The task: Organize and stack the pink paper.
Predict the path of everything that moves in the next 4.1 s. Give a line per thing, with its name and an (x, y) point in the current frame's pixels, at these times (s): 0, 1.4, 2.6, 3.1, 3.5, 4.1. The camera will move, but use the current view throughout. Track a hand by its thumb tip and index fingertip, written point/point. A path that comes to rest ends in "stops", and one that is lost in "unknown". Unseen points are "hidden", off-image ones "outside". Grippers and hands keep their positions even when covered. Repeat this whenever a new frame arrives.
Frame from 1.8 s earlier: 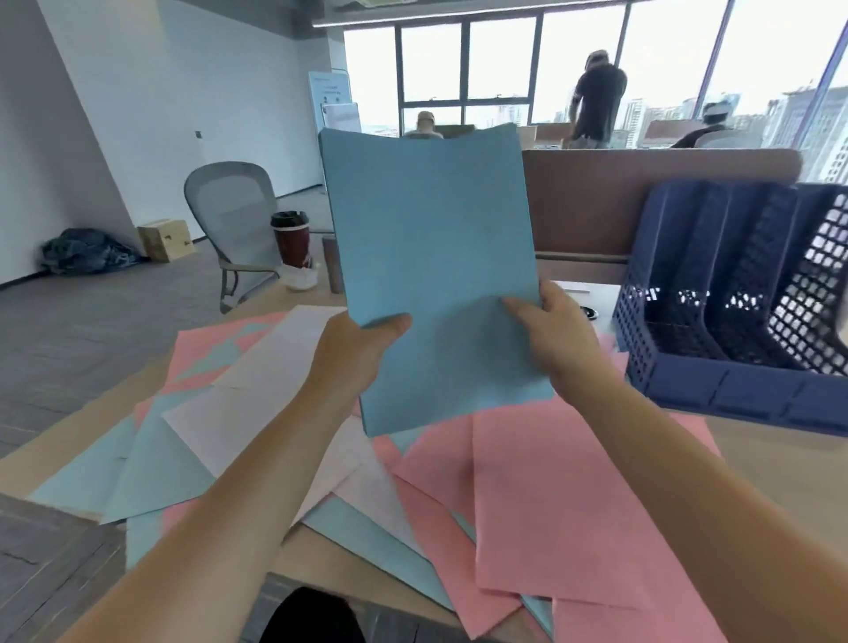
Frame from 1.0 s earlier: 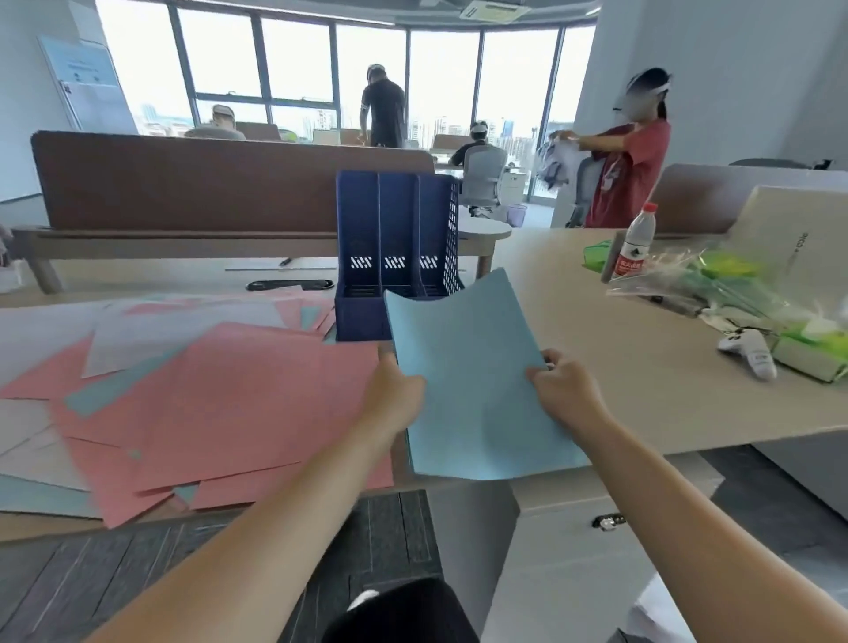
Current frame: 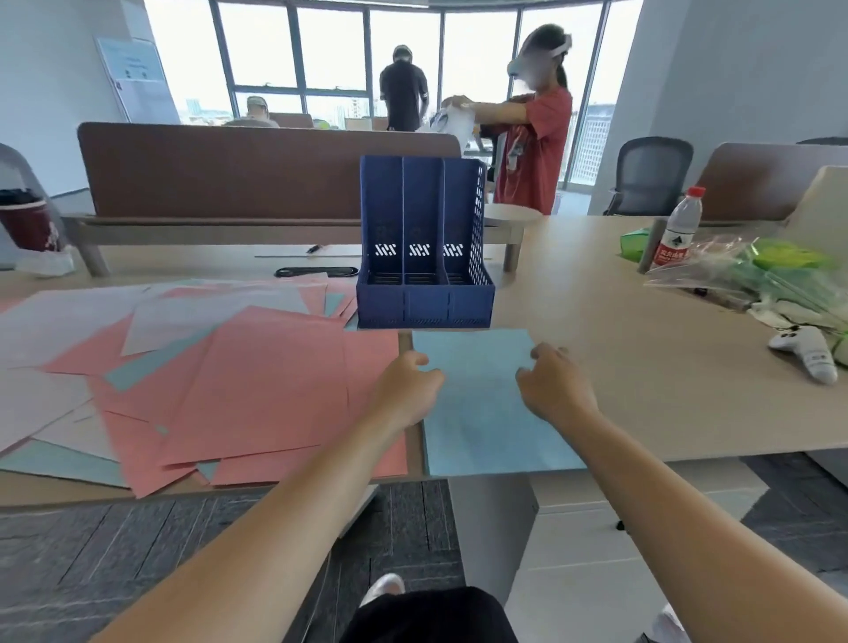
stack of blue paper: (486, 400) (508, 388) (508, 388) (508, 388) (508, 388) hidden
stack of pink paper: (265, 384) (270, 387) (236, 373) (236, 373) (188, 330) (139, 349)
left hand: (439, 370)/(425, 351) (226, 361)/(217, 365) (175, 356)/(162, 353) (176, 362)/(171, 360) (113, 330)/(128, 331) (49, 350)/(64, 356)
right hand: (529, 367)/(538, 358) (297, 359)/(331, 356) (266, 350)/(291, 339) (265, 349)/(289, 340) (253, 327)/(281, 329) (218, 322)/(214, 324)

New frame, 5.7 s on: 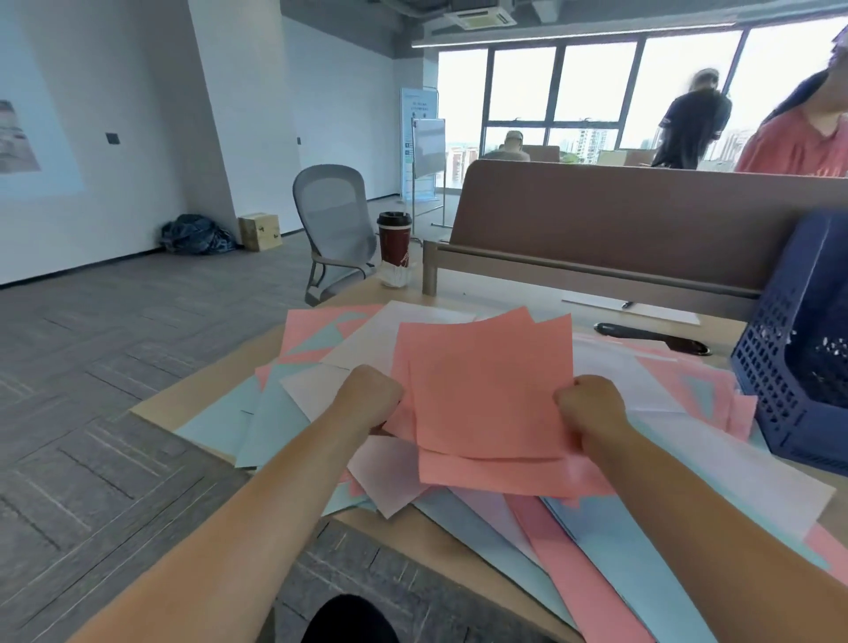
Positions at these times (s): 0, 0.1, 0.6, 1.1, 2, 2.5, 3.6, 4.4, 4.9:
stack of pink paper: (488, 402) (473, 415) (433, 467) (410, 504) (392, 516) (392, 522) (377, 533) (405, 285) (429, 300)
left hand: (391, 388)/(394, 387) (377, 413)/(381, 409) (358, 465)/(358, 459) (307, 487)/(324, 484) (292, 503)/(320, 477) (317, 504)/(317, 434) (298, 514)/(289, 497) (318, 286)/(322, 279) (351, 286)/(347, 288)
right hand: (569, 404)/(561, 406) (553, 406)/(544, 410) (513, 432)/(506, 435) (533, 487)/(525, 485) (519, 491)/(508, 485) (436, 465)/(439, 458) (420, 493)/(440, 500) (472, 316)/(471, 310) (481, 304)/(486, 292)

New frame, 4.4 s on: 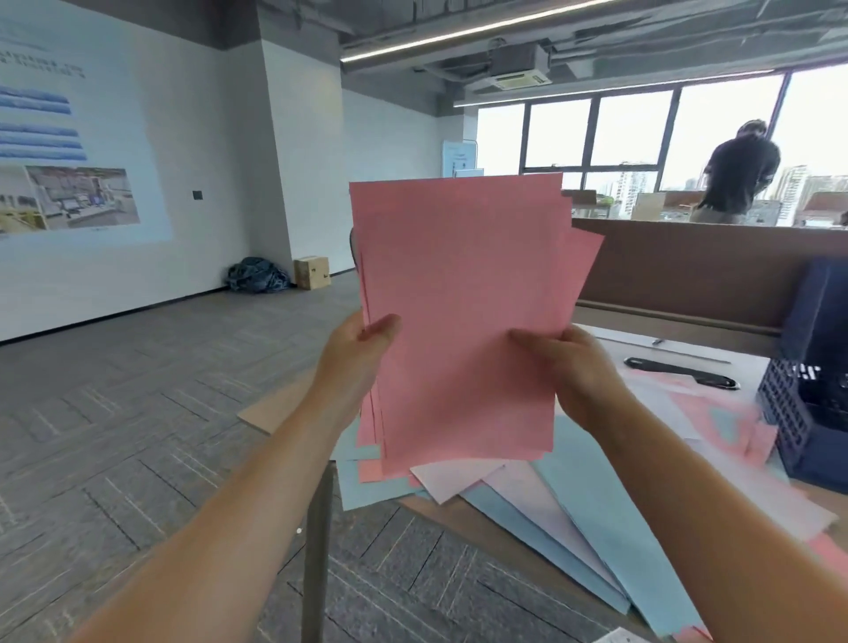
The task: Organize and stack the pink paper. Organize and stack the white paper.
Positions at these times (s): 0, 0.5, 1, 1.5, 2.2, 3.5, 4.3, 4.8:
stack of pink paper: (461, 318) (477, 329) (488, 332) (501, 344) (540, 359) outside outside outside
left hand: (401, 318)/(403, 314) (420, 319)/(417, 320) (428, 313)/(431, 310) (466, 356)/(459, 352) (500, 391)/(500, 385) outside outside outside
right hand: (509, 341)/(508, 337) (516, 333)/(520, 325) (527, 326)/(522, 330) (528, 373)/(526, 376) (597, 411)/(584, 405) unknown

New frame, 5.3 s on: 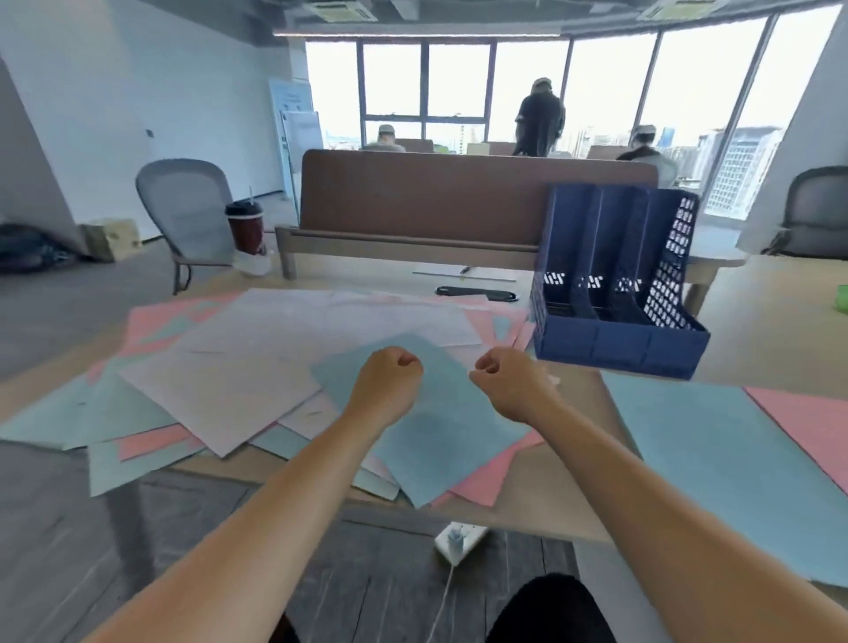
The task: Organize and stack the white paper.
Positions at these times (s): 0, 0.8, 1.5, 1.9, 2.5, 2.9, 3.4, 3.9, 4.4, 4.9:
few blue paper sheets: (431, 418) (422, 420) (512, 376) (673, 383) (751, 478) (744, 476) (721, 457) stops
stack of white paper: (285, 351) (285, 351) (285, 351) (285, 351) (285, 351) (285, 351) (285, 351) (285, 351) (409, 350) (425, 356)
left hand: (417, 367)/(424, 376) (347, 354)/(347, 353) (451, 344)/(446, 354) (588, 363)/(590, 359) (650, 420)/(643, 418) (643, 411)/(636, 412) (527, 359)/(525, 372) (386, 343)/(387, 334) (361, 358)/(369, 341) (370, 360)/(373, 350)
right hand: (475, 371)/(480, 368) (456, 367)/(458, 367) (572, 324)/(573, 330) (740, 392)/(753, 402) (842, 464)/(836, 466) (832, 447)/(844, 446) (586, 364)/(584, 370) (458, 342)/(465, 341) (469, 343)/(480, 347) (510, 347)/(502, 348)

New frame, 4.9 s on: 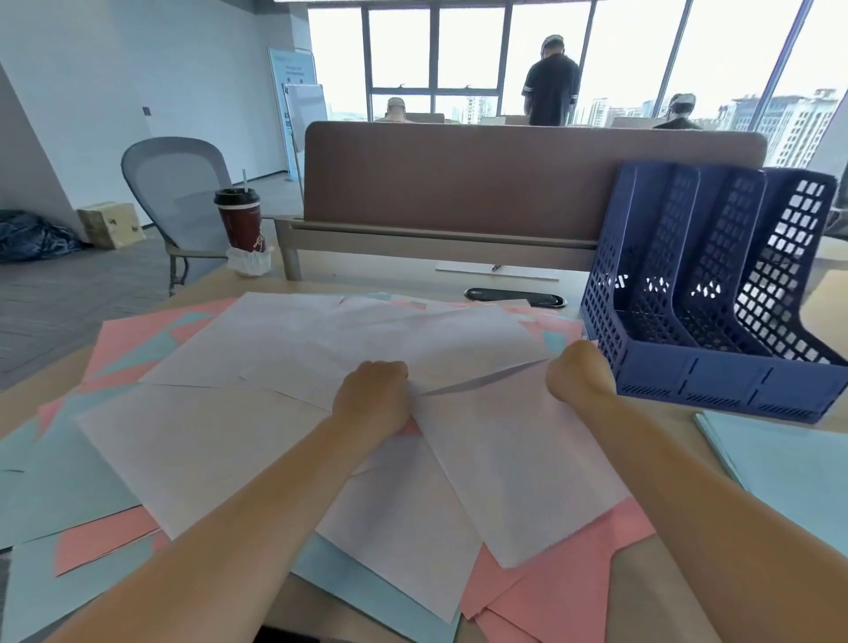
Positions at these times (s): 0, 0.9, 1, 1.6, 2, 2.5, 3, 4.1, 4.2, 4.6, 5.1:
stack of white paper: (470, 398) (450, 404) (462, 408) (347, 381) (314, 361) (294, 357) (208, 362) (180, 426) (172, 455) (155, 504) (176, 519)
left hand: (396, 399)/(399, 383) (418, 391)/(421, 396) (424, 397)/(435, 399) (290, 371)/(288, 368) (265, 354)/(265, 351) (226, 345)/(229, 336) (153, 368)/(160, 365) (111, 413)/(107, 417) (103, 446)/(122, 451) (90, 456)/(77, 472) (134, 470)/(127, 470)
right hand: (578, 382)/(563, 379) (500, 363)/(500, 371) (493, 386)/(497, 388) (449, 372)/(439, 369) (419, 344)/(423, 305) (409, 345)/(403, 334) (321, 345)/(327, 337) (322, 377)/(310, 379) (319, 383)/(305, 384) (283, 414)/(306, 400) (296, 420)/(312, 387)

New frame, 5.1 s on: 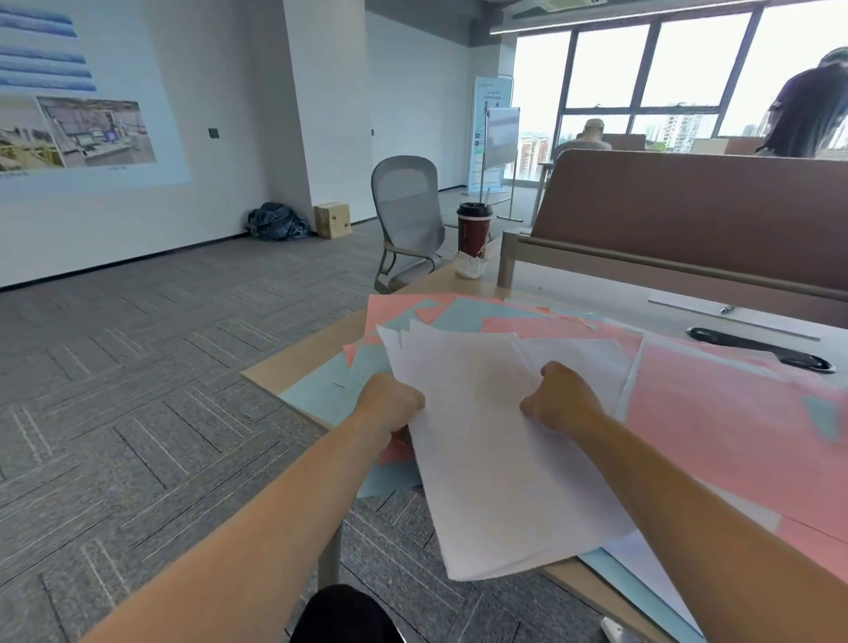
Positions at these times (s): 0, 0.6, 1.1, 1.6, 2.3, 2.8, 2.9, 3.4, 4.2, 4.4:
stack of white paper: (493, 451) (542, 424) (585, 430) (588, 429) (599, 421) (564, 402) (539, 416) (515, 427) (481, 413) (470, 372)
left hand: (428, 407)/(420, 406) (469, 373)/(474, 375) (500, 380)/(501, 385) (503, 376)/(508, 382) (529, 359)/(522, 377) (457, 361)/(465, 371) (439, 371)/(455, 375) (442, 385)/(443, 384) (425, 358)/(431, 342) (406, 326)/(416, 300)
right hand: (532, 408)/(543, 384) (599, 378)/(602, 375) (658, 388)/(656, 386) (661, 397)/(654, 389) (683, 394)/(671, 390) (652, 400)/(639, 393) (627, 394)/(618, 390) (590, 392)/(587, 391) (563, 396)/(567, 402) (552, 365)/(556, 374)

